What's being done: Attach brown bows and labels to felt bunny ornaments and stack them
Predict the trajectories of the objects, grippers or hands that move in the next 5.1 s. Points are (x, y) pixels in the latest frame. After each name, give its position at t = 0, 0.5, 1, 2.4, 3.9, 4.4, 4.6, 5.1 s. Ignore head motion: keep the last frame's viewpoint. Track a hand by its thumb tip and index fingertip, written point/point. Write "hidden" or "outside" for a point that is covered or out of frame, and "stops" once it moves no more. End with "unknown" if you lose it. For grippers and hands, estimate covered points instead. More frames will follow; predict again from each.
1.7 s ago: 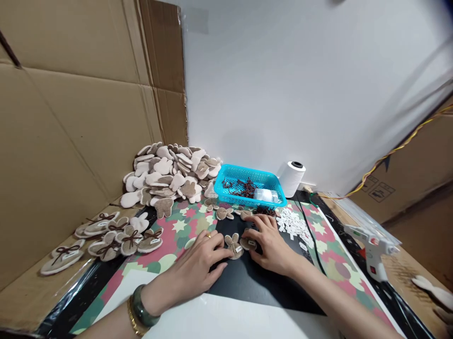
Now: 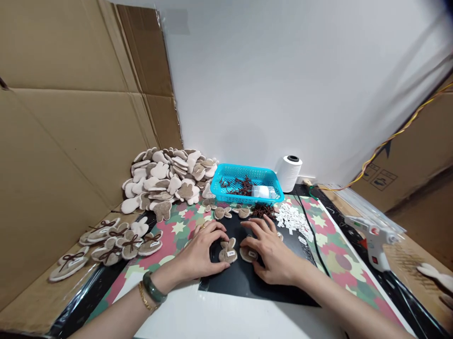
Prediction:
felt bunny with label: (248, 252) (263, 252) stops
brown ribbon bow: hidden hidden hidden (237, 237) (226, 247) stops
left hand: (225, 263)/(229, 244) (228, 251)/(229, 220) (221, 238)/(226, 229) (237, 237)/(234, 233) (220, 246)/(227, 241) (215, 243)/(227, 237) (217, 238)/(226, 235) (225, 248)/(230, 258)
right hand: (260, 262)/(242, 250) (277, 226)/(269, 224) (259, 215)/(259, 220) (246, 240)/(244, 243) (234, 251)/(229, 256) (233, 259)/(230, 261) (249, 242)/(240, 233) (259, 222)/(256, 224)

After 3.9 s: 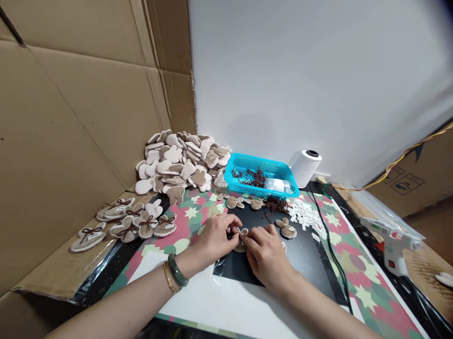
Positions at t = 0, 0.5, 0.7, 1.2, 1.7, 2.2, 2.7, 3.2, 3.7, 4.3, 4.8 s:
felt bunny with label: (240, 241) (238, 240) (240, 242) (246, 241) (254, 234) stops
brown ribbon bow: hidden hidden hidden hidden (275, 211) (272, 236) (272, 238) (274, 240) stops
left hand: (233, 234)/(240, 230) (228, 231)/(241, 226) (231, 226)/(241, 224) (241, 236)/(245, 246) (242, 229)/(249, 229) (265, 231)/(276, 226) (265, 240)/(278, 235) (268, 244)/(281, 243) (271, 245)/(279, 247) (269, 232)/(278, 226) (291, 214)/(289, 211)
right hand: (248, 241)/(242, 244) (246, 248)/(242, 249) (264, 233)/(255, 224) (271, 214)/(269, 217) (280, 214)/(277, 218) (284, 238)/(280, 240) (283, 240)/(280, 243) (281, 238)/(277, 242) (295, 224)/(288, 227) (294, 207)/(288, 209) (296, 218)/(295, 225)

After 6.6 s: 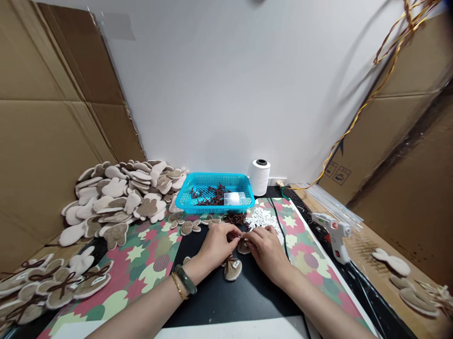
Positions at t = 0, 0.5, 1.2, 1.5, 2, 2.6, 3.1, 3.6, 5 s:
felt bunny with label: (187, 262) (187, 262) (187, 262) (187, 262) (187, 262) (187, 262) (187, 262) (187, 262) (191, 271)
felt bunny with label: (232, 268) (232, 268) (232, 268) (232, 268) (232, 268) (232, 267) (238, 243) (238, 240) (86, 281)
felt bunny with label: (243, 247) (243, 245) (245, 246) (244, 234) (237, 238) (221, 227) (225, 238) (232, 243) (30, 325)
brown ribbon bow: (231, 264) (231, 264) (231, 264) (231, 264) (231, 264) (230, 263) (238, 243) (238, 238) hidden
brown ribbon bow: (242, 238) (242, 239) (243, 240) (244, 233) (237, 240) (220, 223) hidden hidden hidden
left hand: (237, 238)/(242, 238) (238, 238)/(244, 240) (237, 238)/(242, 238) (240, 231)/(240, 225) (247, 242)/(243, 245) (230, 223)/(223, 227) (232, 227)/(233, 222) (245, 240)/(244, 241) (169, 263)/(179, 254)
right hand: (249, 241)/(241, 239) (248, 244)/(242, 247) (246, 249)/(249, 246) (241, 242)/(249, 236) (236, 246)/(245, 241) (231, 257)/(240, 256) (238, 252)/(247, 242) (233, 258)/(243, 216) (190, 280)/(207, 261)

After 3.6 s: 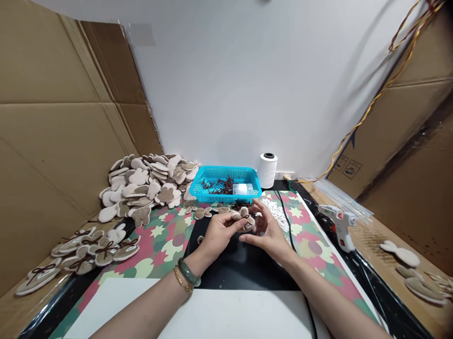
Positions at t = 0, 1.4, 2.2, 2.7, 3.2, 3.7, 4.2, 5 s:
felt bunny with label: (201, 241) (208, 239) (229, 220) (226, 215) (174, 234) (123, 253) (124, 249) (124, 249)
felt bunny with label: (245, 221) (121, 247) (121, 247) (121, 247) hidden hidden hidden hidden
felt bunny with label: (239, 220) (92, 265) hidden hidden hidden hidden hidden hidden
plain felt bunny: (202, 213) (202, 213) (202, 213) (202, 213) (202, 213) (202, 213) (202, 213) (206, 234)
plain felt bunny: (221, 211) (221, 211) (221, 211) (221, 211) (221, 211) (221, 211) (221, 211) (212, 219)
brown ribbon bow: hidden (209, 237) (229, 218) (227, 213) hidden hidden hidden hidden
left hand: (251, 220)/(250, 222) (187, 234)/(194, 230) (232, 212)/(233, 215) (233, 213)/(231, 216) (156, 238)/(161, 234) (130, 243)/(134, 240) (198, 222)/(200, 209) (206, 244)/(201, 237)
right hand: (240, 236)/(250, 202) (203, 249)/(218, 237) (231, 226)/(233, 223) (231, 227)/(232, 217) (226, 242)/(224, 243) (228, 245)/(224, 247) (237, 233)/(230, 233) (212, 233)/(205, 221)

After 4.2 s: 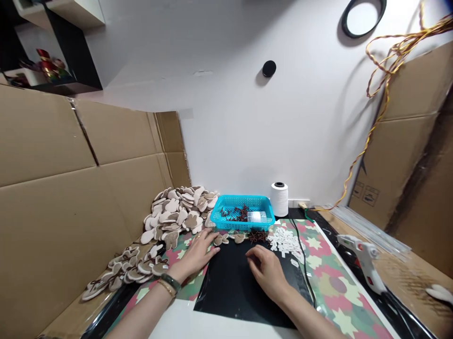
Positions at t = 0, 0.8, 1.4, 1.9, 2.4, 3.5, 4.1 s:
plain felt bunny: (222, 239) (224, 260) (235, 267) (235, 267) (244, 258) (262, 244) (262, 244)
plain felt bunny: (238, 237) (228, 245) (256, 259) (258, 254) (259, 257) (257, 250) hidden
plain felt bunny: hidden hidden (214, 240) (219, 256) hidden (221, 268) hidden
left hand: (218, 247)/(220, 235) (225, 270)/(220, 262) (222, 260)/(222, 250) (220, 265)/(221, 267) (245, 270)/(252, 266) (228, 273)/(240, 266) (251, 265)/(260, 255)
right hand: (253, 260)/(247, 260) (230, 258)/(224, 246) (263, 276)/(250, 255) (254, 288)/(246, 275) (267, 266)/(257, 265) (258, 280)/(250, 263) (277, 260)/(270, 257)

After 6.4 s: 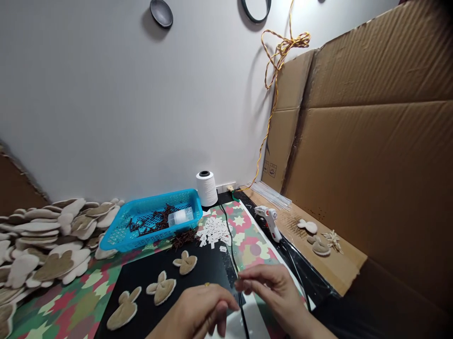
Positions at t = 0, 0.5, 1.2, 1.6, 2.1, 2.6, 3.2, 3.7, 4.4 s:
right hand: (245, 282)/(240, 278) (228, 262)/(234, 262) (246, 238)/(233, 243) (266, 228)/(235, 241) (275, 238)/(234, 247) (288, 235)/(244, 238) (275, 251)/(229, 247) (274, 250)/(261, 245) (265, 229)/(277, 232)

